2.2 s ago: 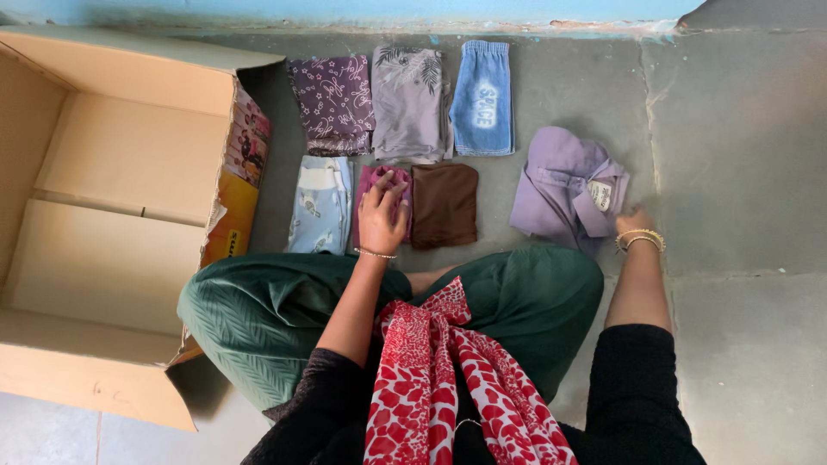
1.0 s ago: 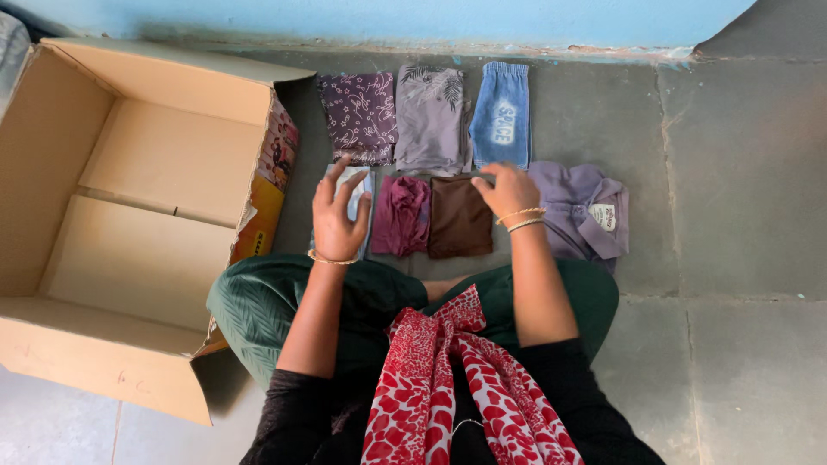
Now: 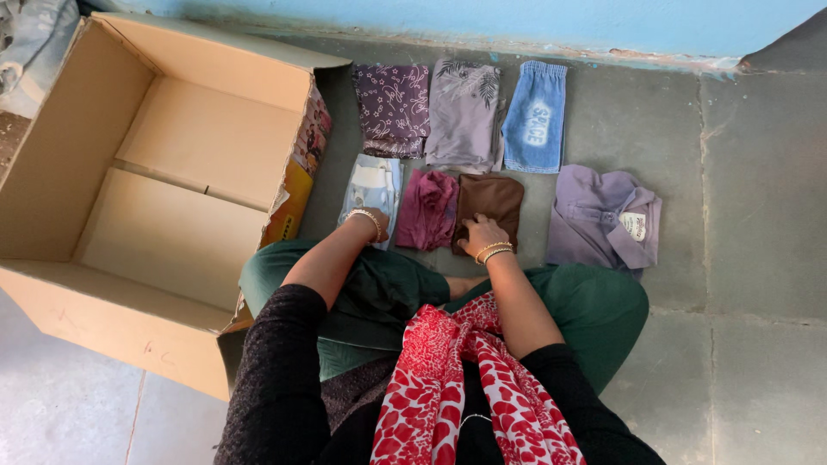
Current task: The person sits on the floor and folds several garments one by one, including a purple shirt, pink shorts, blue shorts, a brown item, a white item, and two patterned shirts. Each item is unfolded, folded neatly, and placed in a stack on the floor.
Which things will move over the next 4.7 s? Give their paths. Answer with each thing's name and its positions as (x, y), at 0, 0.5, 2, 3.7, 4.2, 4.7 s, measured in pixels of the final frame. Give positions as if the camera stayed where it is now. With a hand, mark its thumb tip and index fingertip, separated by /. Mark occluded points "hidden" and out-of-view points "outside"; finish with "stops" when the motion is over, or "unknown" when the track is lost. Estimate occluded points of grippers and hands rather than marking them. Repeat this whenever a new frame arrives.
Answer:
dark purple patterned garment: (392, 108) (392, 108) (392, 108) (374, 1) (259, 80) (154, 153)
purple collared shirt: (603, 220) (609, 223) (585, 221) stops
left hand: (383, 237)/(381, 230) (390, 227)/(390, 218) outside outside unknown
right hand: (460, 244)/(465, 221) (530, 199)/(567, 181) (429, 247)/(433, 222) (436, 234)/(440, 210) (434, 237)/(439, 216) (438, 238)/(442, 217)

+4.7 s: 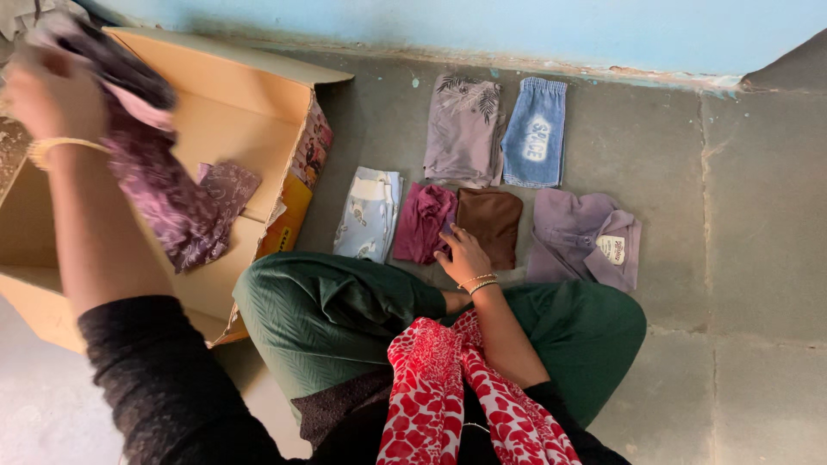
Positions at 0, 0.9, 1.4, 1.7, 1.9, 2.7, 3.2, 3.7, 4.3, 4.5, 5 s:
dark purple patterned garment: (158, 174) (247, 142) stops
grey leaf-print shirt: (464, 130) (466, 123) (372, 113) (182, 93) (88, 172) (108, 352) stops
pale blue-white printed garment: (370, 214) (370, 214) (370, 214) (370, 214) (370, 214) (371, 209) (328, 173) (310, 177) (256, 191) stops
brown garment: (490, 227) (490, 227) (490, 227) (490, 227) (490, 227) (490, 227) (490, 227) (485, 227) (492, 234) (478, 260) (397, 232)
left hand: (99, 73)/(101, 76) (466, 163)/(466, 158) unknown
right hand: (437, 255)/(441, 234) (437, 256)/(442, 236) (436, 253)/(443, 233) (438, 253)/(446, 234) (438, 252)/(446, 233) (446, 246)/(450, 241) (470, 232)/(477, 224) (457, 263)/(462, 252) (513, 211)/(510, 219) (525, 208)/(523, 216) (518, 206)/(512, 212)

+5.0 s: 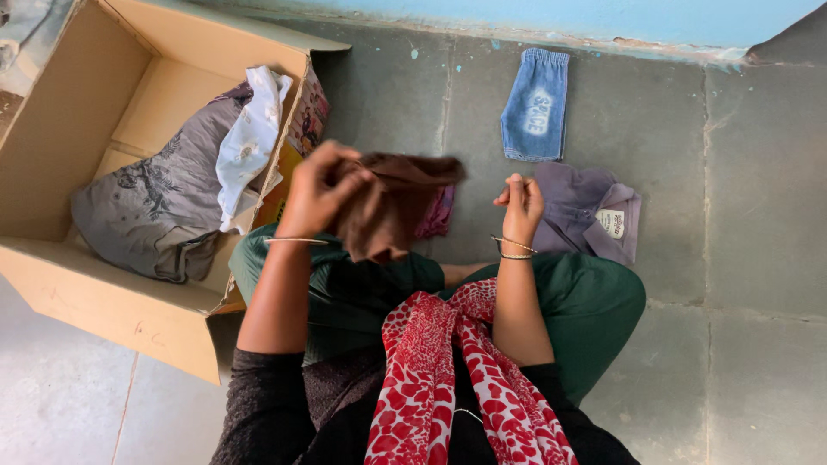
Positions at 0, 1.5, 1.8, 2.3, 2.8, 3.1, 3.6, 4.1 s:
blue denim shorts: (536, 106) (536, 106) (536, 106) (522, 101) (450, 168) (220, 138) (194, 180) (194, 180)
pink shorts: (437, 213) (192, 82) (39, 113) (95, 229) stops
brown garment: (390, 200) (213, 193) (213, 193) (213, 193) (213, 193) hidden hidden hidden
purple collared shirt: (585, 214) (585, 214) (585, 214) (585, 214) (585, 214) (573, 211) (578, 210) (574, 195)
left hand: (359, 179)/(352, 163) (88, 60)/(99, 62) (52, 99)/(54, 103) (337, 164)/(326, 135) (392, 189)/(396, 183) (182, 125)/(197, 129) (235, 146)/(210, 129) (404, 177)/(398, 155)
right hand: (516, 177)/(510, 184) (506, 181)/(503, 180) (478, 175)/(488, 163) (497, 138)/(503, 111) (524, 111)/(514, 105) (579, 179)/(599, 173) (594, 210)/(618, 214) (599, 166)/(615, 167)

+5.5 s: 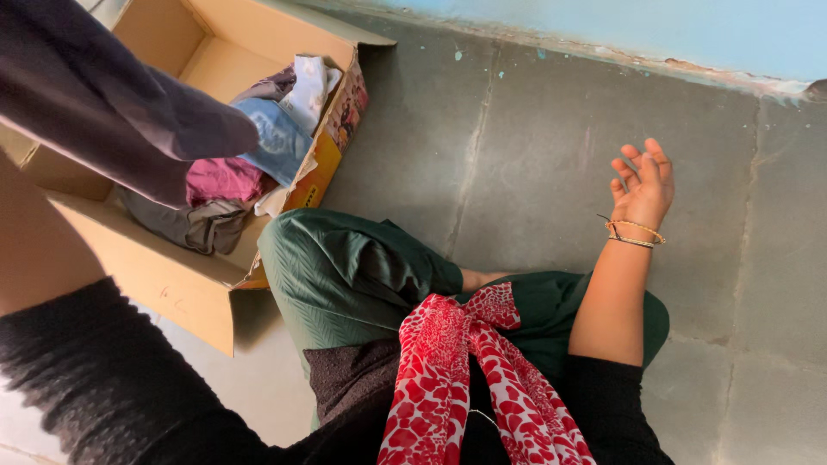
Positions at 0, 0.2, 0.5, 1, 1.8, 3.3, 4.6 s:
purple collared shirt: hidden (167, 104) (230, 130) (219, 129) (207, 46) (487, 178) (487, 178)
right hand: (648, 156)/(650, 144) (648, 155)/(652, 144) (636, 159)/(642, 149) (622, 161)/(628, 148) (598, 158)/(597, 148) (584, 164)/(591, 149) (597, 163)/(607, 162)

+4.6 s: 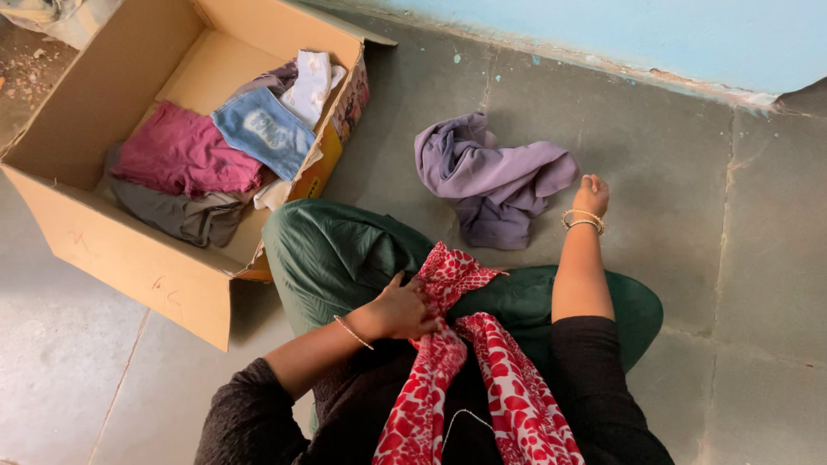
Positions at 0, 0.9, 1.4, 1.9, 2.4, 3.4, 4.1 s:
purple collared shirt: (491, 177) (477, 170) (518, 172) (546, 175) (595, 123) (596, 22) (533, 151)
left hand: (443, 328)/(437, 321) (473, 289)/(475, 260) (474, 268)/(465, 256) (539, 132)/(542, 142) (432, 81)/(446, 62) outside (389, 186)/(400, 158)
right hand: (588, 170)/(597, 169) (470, 151)/(477, 143) (555, 127)/(556, 125) (602, 117)/(602, 98) (727, 94)/(762, 63) outside (628, 258)/(656, 246)

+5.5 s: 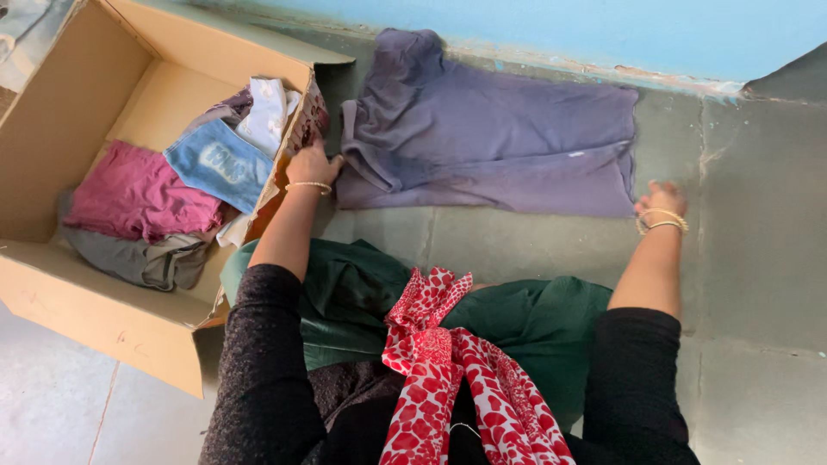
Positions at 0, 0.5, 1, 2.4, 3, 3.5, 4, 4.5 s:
purple collared shirt: (491, 142) (492, 137) (486, 164) (487, 164) (492, 176) (492, 180) (500, 184) (484, 196)
left hand: (341, 159)/(320, 150) (350, 174)/(341, 171) (326, 198)/(320, 194) (344, 170)/(327, 168) (337, 169)/(328, 164) (395, 96)/(381, 84) (414, 74)/(392, 64) (357, 116)/(355, 122)
right hand: (649, 178)/(661, 178) (615, 198)/(626, 207) (640, 242)/(653, 239) (613, 220)/(645, 229) (642, 233)/(654, 242) (600, 161)/(607, 147) (618, 157)/(621, 138) (647, 221)/(650, 218)

